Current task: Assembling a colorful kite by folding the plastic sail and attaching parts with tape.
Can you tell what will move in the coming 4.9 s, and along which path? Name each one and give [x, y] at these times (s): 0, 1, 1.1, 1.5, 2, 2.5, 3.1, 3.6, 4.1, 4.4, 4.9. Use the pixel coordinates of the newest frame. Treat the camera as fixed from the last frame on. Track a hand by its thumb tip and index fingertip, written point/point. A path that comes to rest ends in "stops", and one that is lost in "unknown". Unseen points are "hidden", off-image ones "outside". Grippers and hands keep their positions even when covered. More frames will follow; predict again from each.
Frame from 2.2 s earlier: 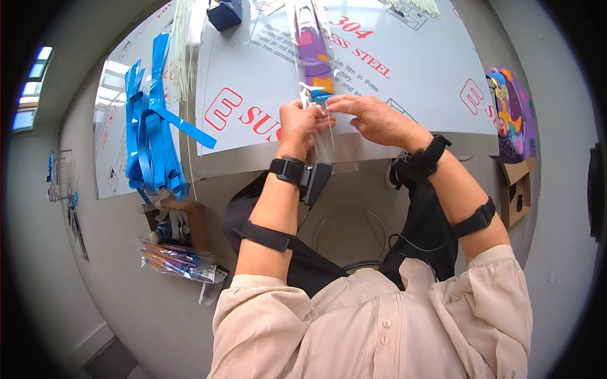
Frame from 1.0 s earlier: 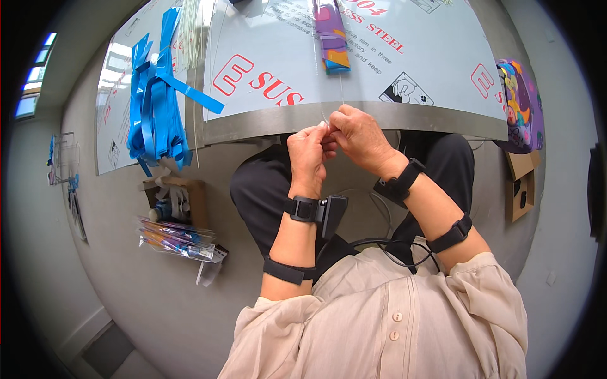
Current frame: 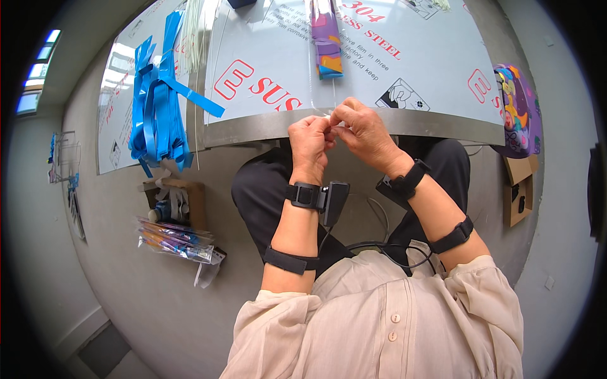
folded kite in clear plastic sleeve: [326, 42] [333, 43] [333, 43] [332, 47] [333, 46] [333, 46] [332, 47] [333, 45] [331, 39] [327, 34] [321, 29]
left hand: [327, 119]/[330, 122] [310, 136]/[308, 142] [303, 133]/[305, 121] [320, 136]/[331, 122] [325, 131]/[326, 125] [323, 129]/[321, 127] [324, 124]/[319, 131] [349, 147]/[347, 117] [348, 156]/[326, 113] [323, 118]/[303, 107] [326, 84]/[327, 85]
right hand: [338, 125]/[334, 121] [394, 178]/[395, 176] [388, 170]/[387, 170] [377, 162]/[374, 154] [367, 135]/[360, 126] [358, 127]/[364, 127] [356, 121]/[363, 123] [356, 119]/[364, 111] [356, 155]/[354, 108] [348, 111]/[364, 87] [338, 71]/[338, 70]

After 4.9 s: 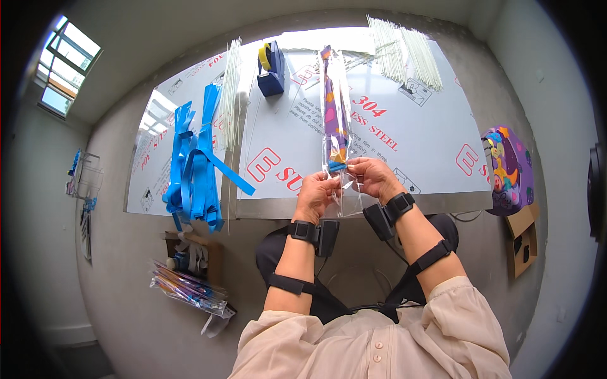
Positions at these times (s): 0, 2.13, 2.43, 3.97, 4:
folded kite in clear plastic sleeve: [335, 128] [186, 287] stops
left hand: [337, 175]/[338, 175] [207, 249]/[207, 248] [237, 184]/[237, 184] [402, 215]/[402, 208] [402, 215]/[401, 209]
right hand: [347, 163]/[347, 162] [331, 173]/[325, 174] [376, 169]/[371, 169] [516, 188]/[521, 191] [516, 187]/[521, 190]

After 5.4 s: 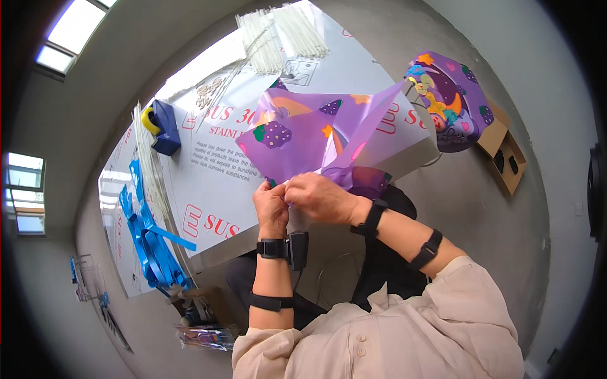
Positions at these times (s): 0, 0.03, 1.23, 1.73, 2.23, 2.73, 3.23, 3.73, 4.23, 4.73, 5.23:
purple cartoon kite sail: [321, 135] [317, 135] [280, 162] [276, 168] [267, 168] [269, 163] [270, 159] [273, 161] [278, 164] [265, 161] [255, 157]
left hand: [287, 176]/[283, 174] [287, 179]/[281, 175] [262, 183]/[246, 167] [206, 192]/[206, 195] [185, 237]/[182, 241] [289, 144]/[275, 126] [270, 102]/[255, 97] [263, 120]/[258, 98] [273, 147]/[266, 119] [294, 253]/[308, 215] [299, 271]/[315, 238]
right hand: [300, 200]/[295, 193] [300, 198]/[293, 190] [318, 190]/[304, 163] [303, 195]/[291, 160] [293, 200]/[285, 164] [289, 198]/[279, 172] [289, 216]/[280, 174] [281, 168]/[280, 145] [246, 120]/[245, 100] unknown

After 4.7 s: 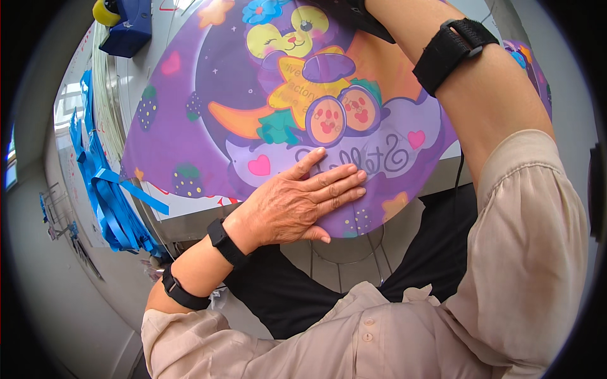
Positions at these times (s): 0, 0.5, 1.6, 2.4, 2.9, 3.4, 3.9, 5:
left hand: [334, 248]/[363, 189] [340, 277]/[372, 233] [322, 155]/[307, 79] [326, 156]/[311, 80] [330, 156]/[313, 80] [332, 157]/[314, 81] [326, 156]/[311, 80] [232, 59]/[231, 61]

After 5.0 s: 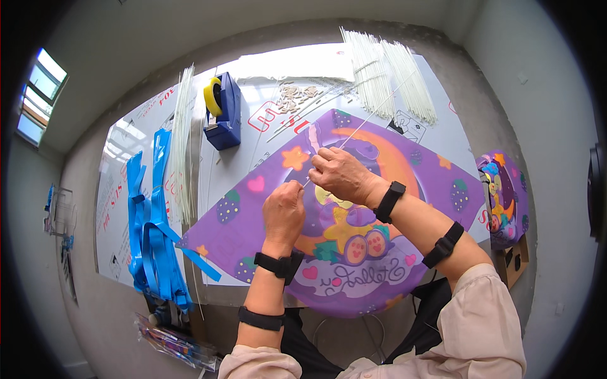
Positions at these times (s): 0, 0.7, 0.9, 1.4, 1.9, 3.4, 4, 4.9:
thin white kite rod: [336, 152] [331, 186] [319, 203] [261, 189] [278, 179] [363, 272] [356, 221] [353, 209]
left hand: [302, 190]/[300, 190] [281, 241]/[280, 239] [259, 260]/[257, 257] [228, 282]/[225, 277] [235, 278]/[232, 276] [288, 363]/[285, 362] [361, 277]/[359, 284] [363, 256]/[355, 259]
right hand: [322, 178]/[323, 177] [368, 93]/[366, 94] [363, 94]/[361, 92] [357, 87]/[353, 86] [347, 90]/[347, 89] [429, 150]/[429, 146] [349, 167]/[351, 168] [347, 159]/[348, 161]

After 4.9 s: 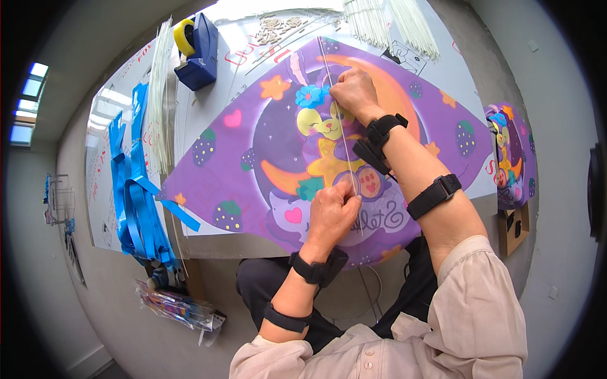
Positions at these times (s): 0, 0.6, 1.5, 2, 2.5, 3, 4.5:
thin white kite rod: [344, 142] [346, 143] [347, 146] [347, 151] [345, 148] [343, 138] [339, 119]
left hand: [356, 196]/[347, 200] [355, 193]/[347, 198] [354, 191]/[348, 195] [354, 190]/[346, 195] [352, 190]/[346, 192] [349, 198]/[354, 168] [353, 204]/[355, 170]
right hand: [337, 88]/[338, 91] [334, 93]/[336, 91] [334, 105]/[341, 101] [336, 99]/[340, 98] [335, 102]/[343, 101] [334, 109]/[342, 106] [341, 145]/[342, 121]

